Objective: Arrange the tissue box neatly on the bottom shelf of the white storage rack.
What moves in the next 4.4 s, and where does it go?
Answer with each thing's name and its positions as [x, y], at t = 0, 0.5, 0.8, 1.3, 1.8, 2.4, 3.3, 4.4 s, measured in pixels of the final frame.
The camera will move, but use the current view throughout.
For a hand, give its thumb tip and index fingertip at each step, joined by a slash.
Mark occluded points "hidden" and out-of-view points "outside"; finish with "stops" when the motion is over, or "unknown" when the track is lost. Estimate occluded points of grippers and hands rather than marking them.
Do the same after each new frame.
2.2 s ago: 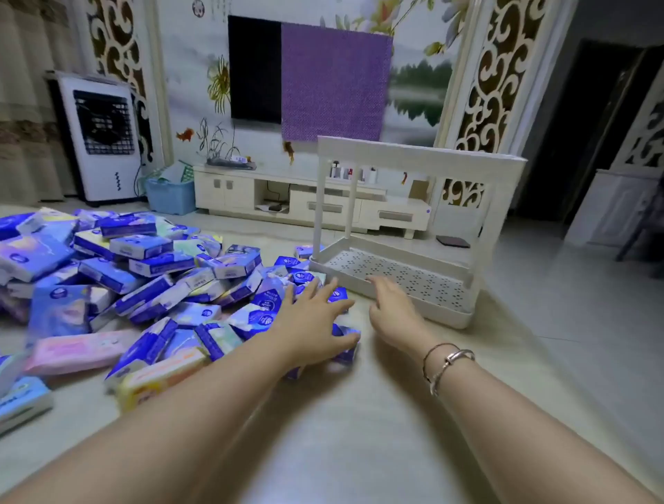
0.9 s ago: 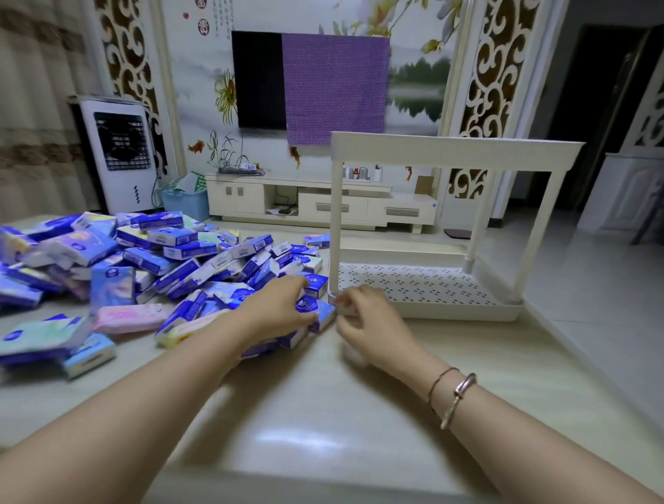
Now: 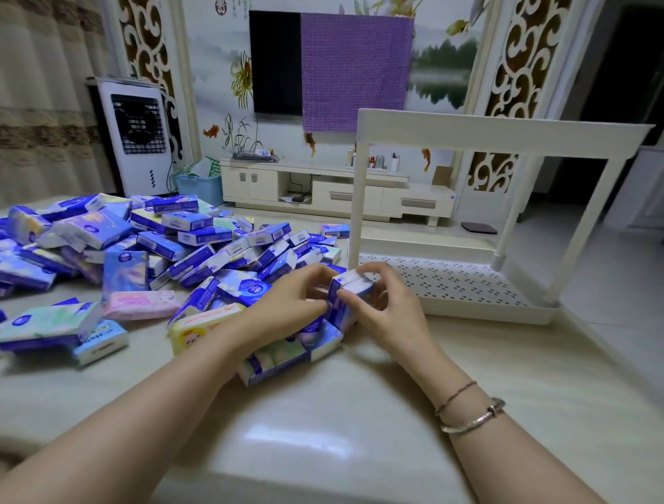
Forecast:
stack of blue and orange tissue packs: [349, 295] [339, 299] [347, 300] [356, 312] [361, 299] [386, 261] [375, 266] [371, 242]
left hand: [322, 302]/[344, 285] [312, 320]/[324, 299] [323, 344]/[330, 308] [333, 267]/[348, 296] [375, 296]/[355, 260] [371, 247]/[364, 256] [343, 219]/[377, 240] [356, 226]/[374, 244]
right hand: [336, 294]/[354, 272] [336, 330]/[342, 285] [340, 327]/[350, 283] [356, 333]/[354, 292] [351, 318]/[359, 285] [374, 274]/[392, 255] [364, 278]/[375, 246] [362, 256]/[363, 248]

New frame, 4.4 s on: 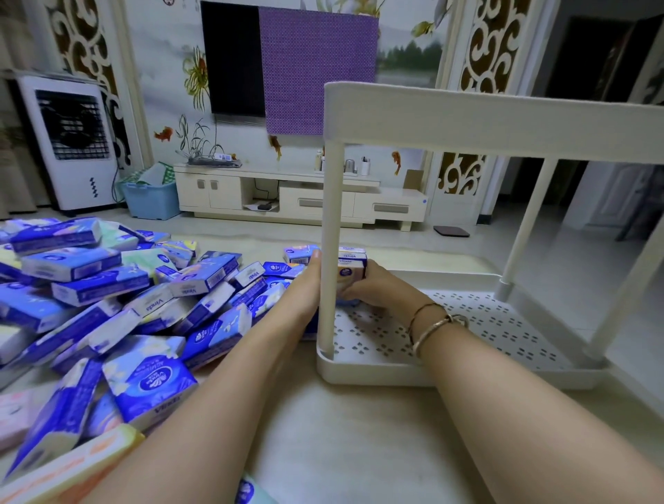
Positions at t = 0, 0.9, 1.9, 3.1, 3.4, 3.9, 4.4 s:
green and blue tissue pack: [252, 493] outside [322, 368] [367, 285] [367, 284] [367, 293] [367, 293]
dark blue tissue pack: [151, 379] [151, 379] [282, 371] [353, 294] [358, 293] [373, 300] [350, 290]
left hand: [329, 256]/[354, 282] outside/[219, 446] [320, 338]/[283, 355] [312, 251]/[349, 277] [321, 259]/[342, 275] [327, 256]/[352, 287] [333, 253]/[357, 277]
right hand: [338, 294]/[339, 281] [296, 465]/[263, 435] [311, 368]/[319, 317] [345, 301]/[359, 280] [359, 298]/[368, 279] [366, 318]/[373, 302] [338, 307]/[352, 297]

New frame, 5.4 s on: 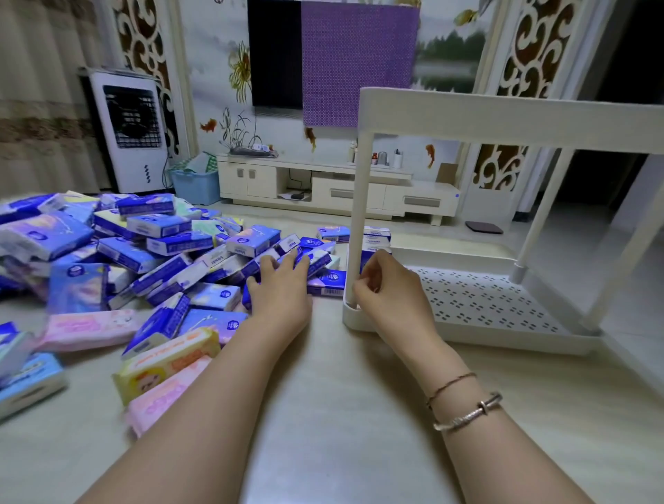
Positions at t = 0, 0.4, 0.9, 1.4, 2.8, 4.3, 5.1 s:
bunch of dark blue tissue packs: [275, 279] [295, 278] [316, 283] [330, 278] [412, 289] [374, 277] [382, 271]
left hand: [303, 289]/[304, 254] [335, 295]/[324, 266] [318, 301]/[310, 281] [334, 303]/[313, 275] [428, 302]/[410, 244] [338, 237]/[383, 256] [301, 233]/[311, 230]
right hand: [359, 274]/[363, 280] [360, 276]/[365, 282] [381, 274]/[374, 279] [358, 247]/[357, 276] [420, 237]/[393, 286] [372, 293]/[393, 248] [390, 288]/[403, 244]

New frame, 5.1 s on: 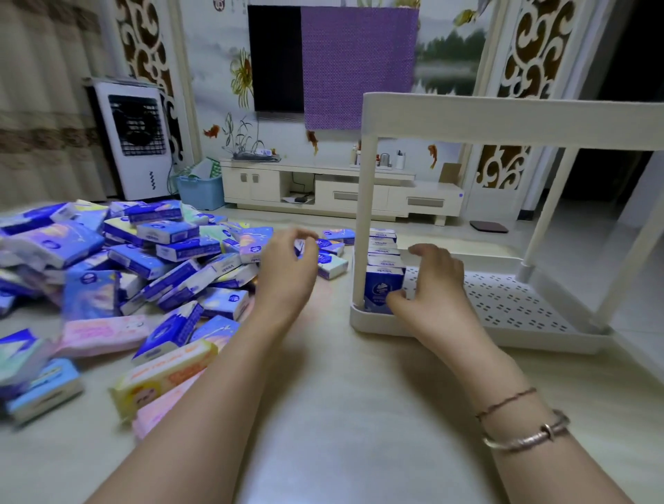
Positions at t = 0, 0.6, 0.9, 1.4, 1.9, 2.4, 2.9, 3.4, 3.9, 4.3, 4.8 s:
bunch of blue tissue packs: [286, 280] [293, 278] [309, 289] [325, 299] [391, 265] [394, 317] [398, 335] [403, 303] [404, 271] [397, 280] [390, 292]
left hand: [308, 237]/[317, 234] [315, 302]/[294, 266] [317, 312]/[314, 274] [333, 281]/[337, 295] [383, 290]/[370, 258] [404, 329]/[369, 289] [397, 346]/[397, 285] [388, 318]/[393, 267] [384, 320]/[366, 256] [382, 316]/[384, 282] [378, 311]/[385, 284]
right hand: [397, 289]/[409, 246] [370, 290]/[362, 292] [370, 289]/[363, 294] [350, 300]/[339, 271] [426, 256]/[421, 242] [407, 303]/[389, 290] [388, 324]/[385, 304] [413, 306]/[407, 278] [407, 274]/[417, 242] [399, 283]/[406, 251] [391, 302]/[395, 282]

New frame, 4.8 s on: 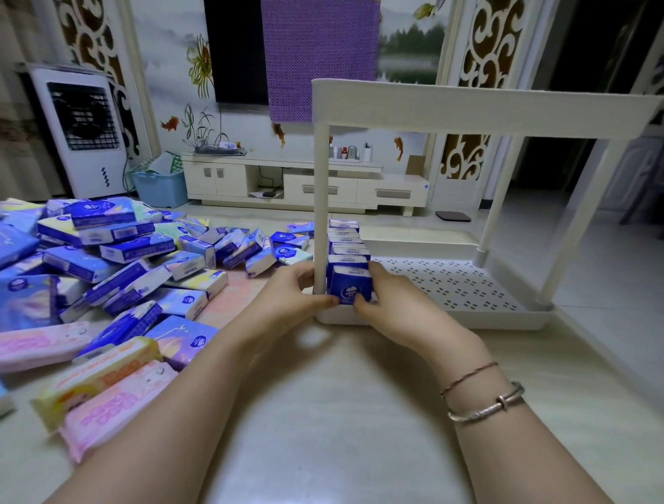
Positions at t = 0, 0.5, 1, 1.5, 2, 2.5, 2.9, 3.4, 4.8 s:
yellow wet wipes pack: [95, 379] [95, 379] [104, 378] [112, 377] [152, 366] [270, 273] [268, 246] [271, 251] hidden
pink wet wipes pack: [116, 407] [116, 407] [116, 407] [128, 410] [169, 390] [314, 271] [335, 207] [310, 237] hidden
left hand: [339, 302]/[346, 275] [340, 303]/[345, 274] [233, 330]/[229, 265] [166, 411]/[151, 338] [215, 347]/[199, 325] [293, 243]/[305, 227] [282, 228]/[282, 222] [297, 238]/[286, 214] [330, 246]/[335, 237]
right hand: [352, 292]/[356, 272] [346, 294]/[374, 244] [300, 301]/[293, 301] [253, 344]/[241, 345] [222, 363]/[217, 345] [332, 232]/[324, 238] [345, 194]/[354, 185] [312, 229]/[313, 220] [357, 219]/[339, 239]

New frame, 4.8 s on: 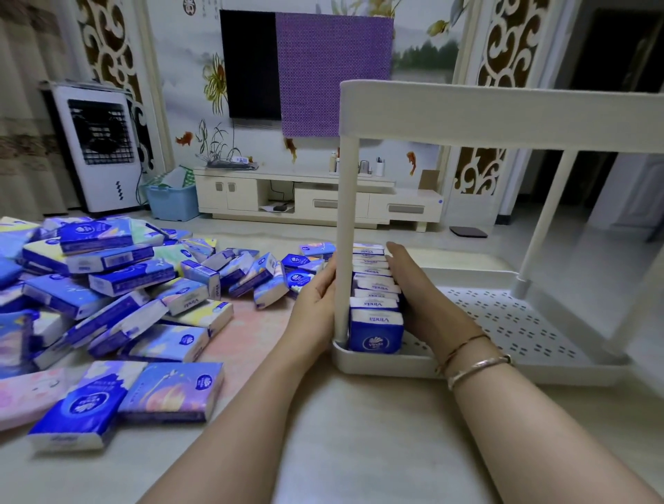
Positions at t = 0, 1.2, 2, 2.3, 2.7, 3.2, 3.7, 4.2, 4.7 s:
pink wet wipes pack: [31, 399] [37, 389] [257, 289] [322, 271] [348, 288] hidden hidden hidden hidden
left hand: [351, 277]/[357, 266] [17, 416]/[2, 394] [260, 252]/[258, 267] [309, 233]/[332, 255] [354, 267]/[379, 278] [322, 242]/[366, 263] [312, 242]/[356, 255] [302, 257]/[314, 264] [123, 446]/[111, 370]
right hand: [382, 245]/[361, 268] [255, 361]/[231, 375] [386, 281]/[380, 267] [420, 265]/[403, 261] [396, 265]/[364, 274] [385, 276]/[364, 276] [386, 274]/[364, 277] [407, 276]/[402, 240] [237, 403]/[230, 373]

